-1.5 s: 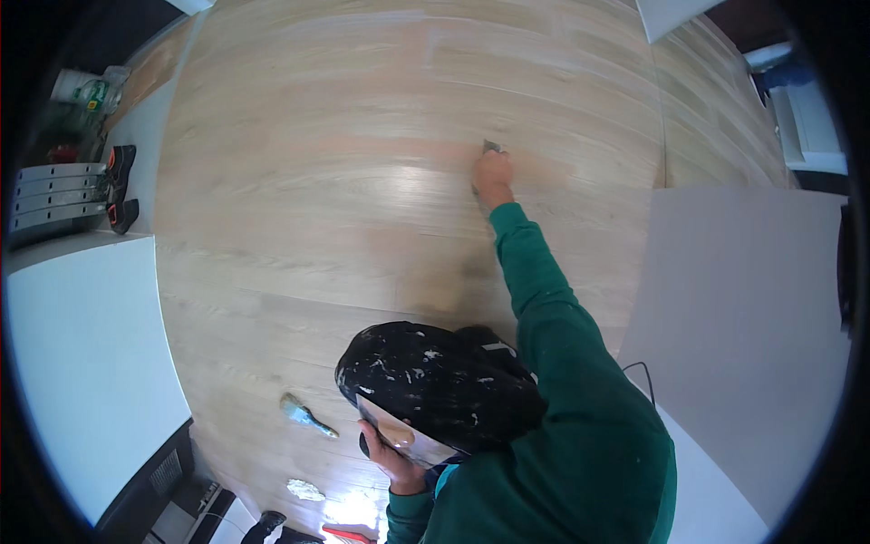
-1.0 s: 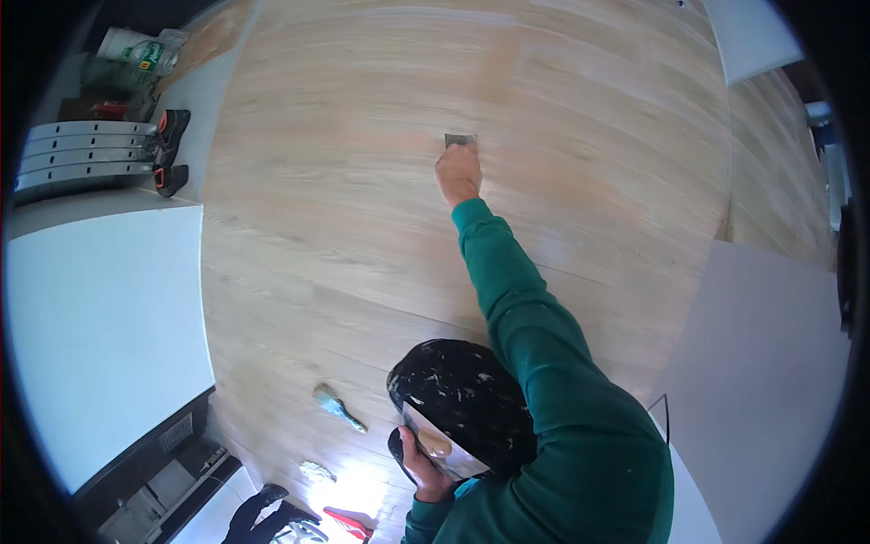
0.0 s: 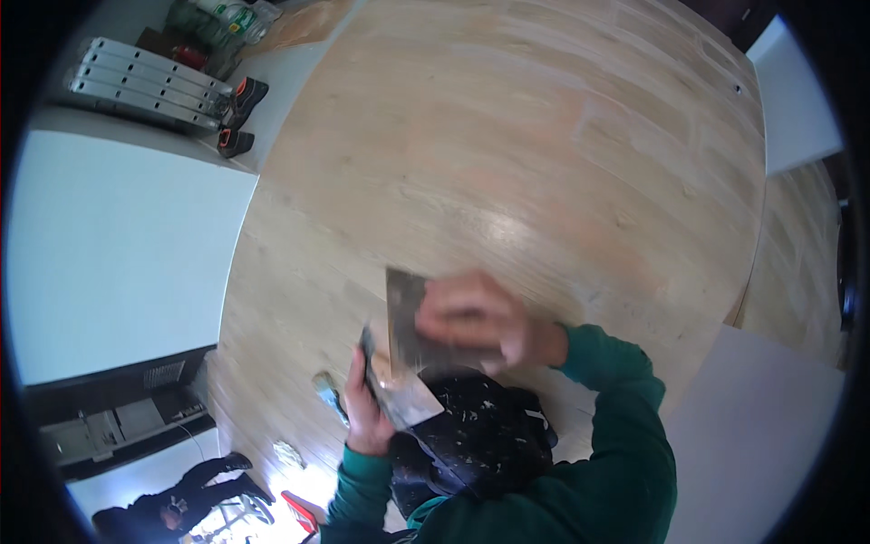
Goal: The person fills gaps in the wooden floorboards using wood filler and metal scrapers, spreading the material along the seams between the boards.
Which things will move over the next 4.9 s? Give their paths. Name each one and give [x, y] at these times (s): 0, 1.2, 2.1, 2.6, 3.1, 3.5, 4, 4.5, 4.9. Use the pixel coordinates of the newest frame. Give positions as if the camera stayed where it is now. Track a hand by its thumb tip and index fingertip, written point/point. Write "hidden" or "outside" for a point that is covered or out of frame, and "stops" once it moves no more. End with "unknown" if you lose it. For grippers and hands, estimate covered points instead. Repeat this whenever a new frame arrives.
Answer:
gray metal scraper: [421, 318] [521, 193] [668, 302] [479, 445] [648, 288] [679, 292] [551, 218] [447, 146] [492, 290]
metal scraper with tan filler: [396, 385] [448, 390] [434, 412] [435, 402] [444, 438] [447, 432] [443, 428] [443, 431] [414, 411]
left hand: [353, 353]/[386, 335] [390, 403]/[416, 375] [372, 418]/[390, 381] [405, 387]/[456, 367] [385, 418]/[423, 392] [382, 416]/[417, 385] [382, 411]/[415, 391] [376, 424]/[414, 404] [360, 402]/[385, 370]
right hand: [454, 340]/[427, 320] [525, 197]/[517, 200] [675, 310]/[662, 300] [507, 458]/[476, 472] [644, 300]/[647, 290] [666, 296]/[675, 296] [538, 226]/[548, 232] [434, 157]/[438, 164] [506, 285]/[498, 292]

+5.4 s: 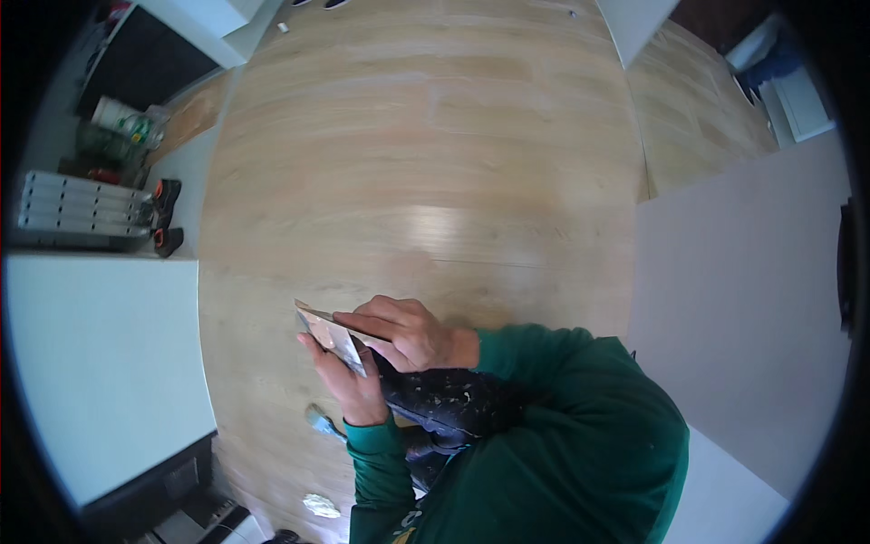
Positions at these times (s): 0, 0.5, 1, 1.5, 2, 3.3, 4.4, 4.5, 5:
gray metal scraper: [347, 325] [327, 373] outside [351, 440] [411, 437] [437, 134] [495, 134] [492, 147] [517, 162]
metal scraper with tan filler: [333, 341] [246, 407] [333, 479] [356, 480] [352, 433] [395, 402] [392, 400] [393, 401] [404, 362]
left hand: [315, 338]/[315, 316] [221, 448]/[218, 404] [281, 476]/[317, 454] [284, 481]/[310, 448] [388, 451]/[354, 442] [381, 400]/[384, 390] [378, 395]/[382, 387] [378, 395]/[382, 387] [380, 355]/[393, 343]
right hand: [370, 337]/[347, 317] [347, 357]/[332, 344] outside [394, 442]/[355, 453] [388, 409]/[373, 418] [449, 133]/[440, 129] [506, 141]/[496, 132] [507, 148]/[497, 139] [532, 169]/[517, 156]

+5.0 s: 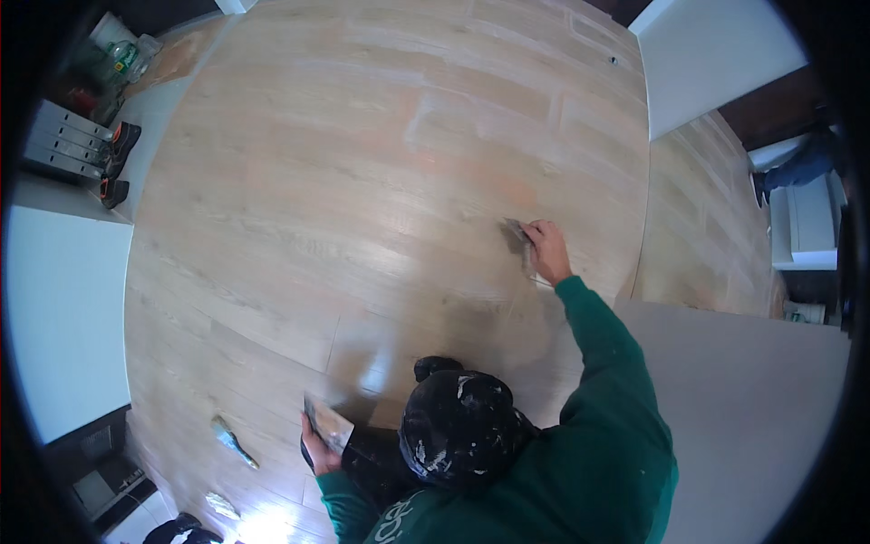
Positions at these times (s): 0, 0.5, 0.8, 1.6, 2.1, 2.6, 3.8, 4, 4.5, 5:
gray metal scraper: [519, 233] [392, 252] [412, 248] [556, 201] [540, 225] [585, 220] [445, 287] [431, 248] [452, 247] [383, 399]
metal scraper with tan filler: [328, 424] [346, 322] [288, 290] [326, 397] [318, 430] [324, 427] [400, 280] [388, 305] [286, 301] [305, 331]
left hand: [302, 412]/[319, 399] [292, 287]/[336, 271] [258, 328]/[257, 288] [299, 390]/[320, 379] [301, 426]/[314, 419] [304, 422]/[320, 414] [348, 246]/[397, 227] [322, 271]/[373, 249] [260, 329]/[279, 289] [331, 371]/[300, 327]
right hand: [534, 246]/[521, 225] [418, 278]/[388, 261] [435, 234]/[410, 226] [560, 205]/[552, 199] [561, 233]/[551, 220] [598, 235]/[592, 223] [467, 291]/[447, 279] [447, 264]/[421, 244] [510, 215]/[476, 211] [398, 358]/[361, 353]

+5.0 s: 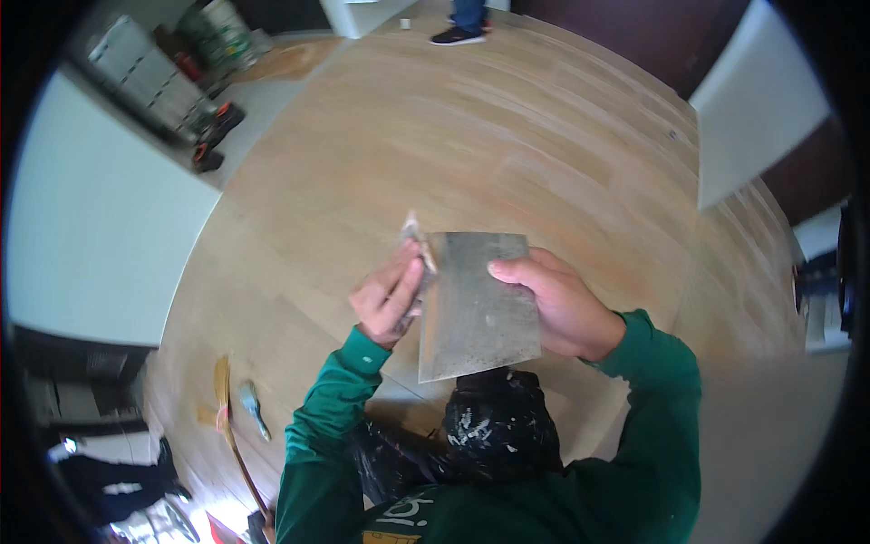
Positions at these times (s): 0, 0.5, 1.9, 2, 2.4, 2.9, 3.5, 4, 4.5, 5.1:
gray metal scraper: [476, 305] [656, 299] [536, 210] [522, 206] [478, 175] [446, 270] [667, 286] [641, 261] [539, 201] [447, 210]
metal scraper with tan filler: [416, 258] [358, 373] [344, 407] [345, 407] [341, 399] [398, 259] [368, 307] [353, 335] [344, 348] [358, 344]
left hand: [426, 298]/[413, 254] [334, 363]/[351, 355] [319, 397]/[336, 388] [319, 398]/[336, 389] [315, 387]/[334, 378] [385, 257]/[419, 256] [342, 284]/[360, 277] [335, 313]/[349, 307] [327, 326]/[343, 321] [327, 326]/[346, 317]
right hand: [499, 263]/[468, 265] [660, 290]/[656, 295] [537, 198]/[543, 199] [523, 190]/[529, 191] [479, 161]/[482, 168] [460, 299]/[435, 277] [654, 282]/[661, 279] [633, 267]/[640, 268] [534, 203]/[540, 207] [451, 226]/[439, 211]

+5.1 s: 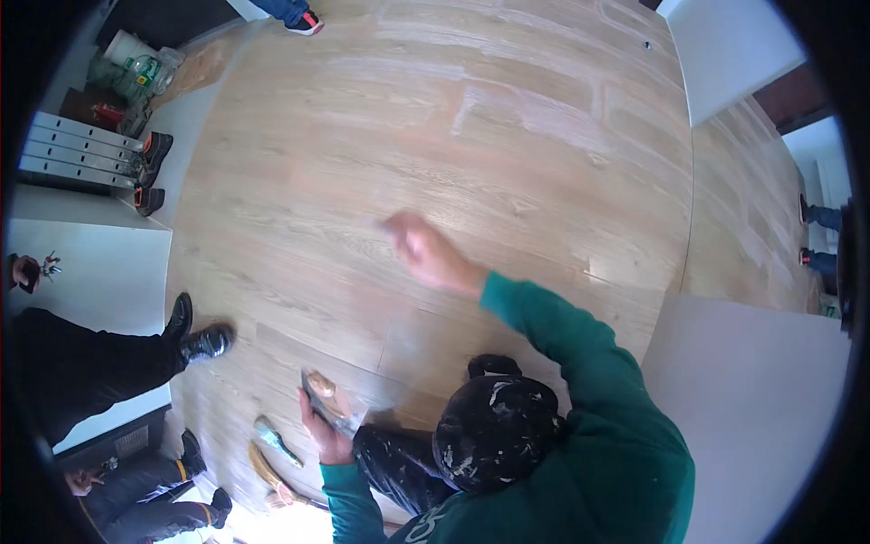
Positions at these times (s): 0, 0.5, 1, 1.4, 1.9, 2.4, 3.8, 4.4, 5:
gray metal scraper: [391, 228] [432, 279] [452, 331] [444, 392] [670, 234] [694, 218] [699, 217] [696, 215] [690, 216]
metal scraper with tan filler: [333, 400] [325, 359] [311, 322] [357, 350] [362, 360] [339, 378] [335, 382] stops
left hand: [298, 392]/[314, 374] [281, 341]/[304, 310] [306, 376]/[280, 338] [373, 365]/[356, 350] [333, 353]/[350, 333] [312, 373]/[326, 355] [311, 377]/[324, 360] [308, 385]/[320, 368] [310, 384]/[324, 367]
right hand: [400, 248]/[381, 233] [441, 308]/[411, 293] [493, 281]/[456, 295] [474, 337]/[437, 347] [679, 227]/[670, 222] [691, 215]/[694, 221] [698, 218]/[701, 222] [693, 213]/[699, 218] [692, 213]/[697, 217]

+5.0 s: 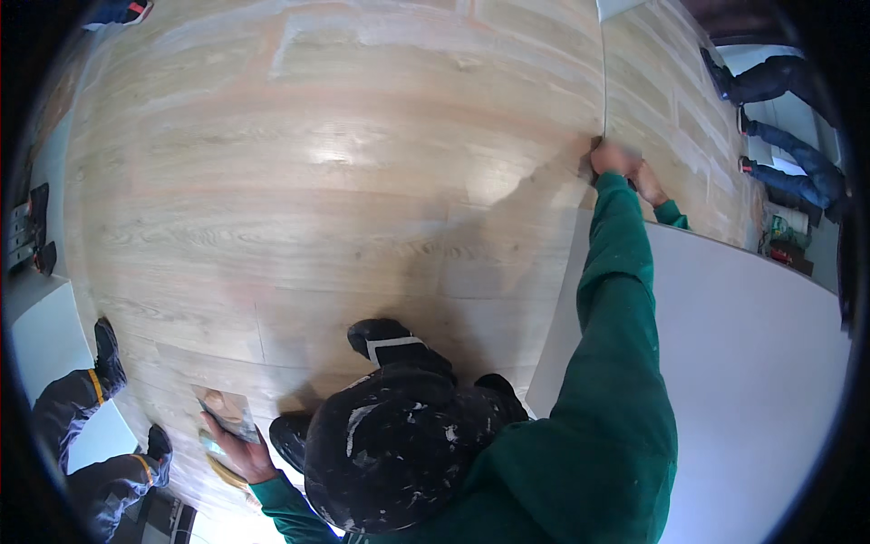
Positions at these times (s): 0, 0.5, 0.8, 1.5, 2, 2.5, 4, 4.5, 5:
gray metal scraper: [597, 147] [486, 103] [450, 128] [259, 302] [572, 195] [637, 201] [210, 303] [239, 373] [235, 502]
metal scraper with tan filler: [226, 412] [231, 401] [243, 390] [231, 396] [238, 460] [237, 429] [242, 430] [224, 434] [182, 497]
left hand: [203, 415]/[210, 393] [208, 406]/[216, 382] [218, 395]/[224, 371] [176, 404]/[195, 362] [207, 447]/[206, 424] [217, 445]/[212, 423] [207, 434]/[214, 408] [179, 446]/[182, 414] [220, 523]/[175, 491]
right hand: [599, 145]/[606, 148] [479, 106]/[490, 104] [402, 81]/[408, 81] [301, 313]/[252, 319] [590, 199]/[593, 199] [603, 203]/[611, 200] [237, 316]/[219, 305] [272, 376]/[232, 371] [213, 487]/[214, 487]

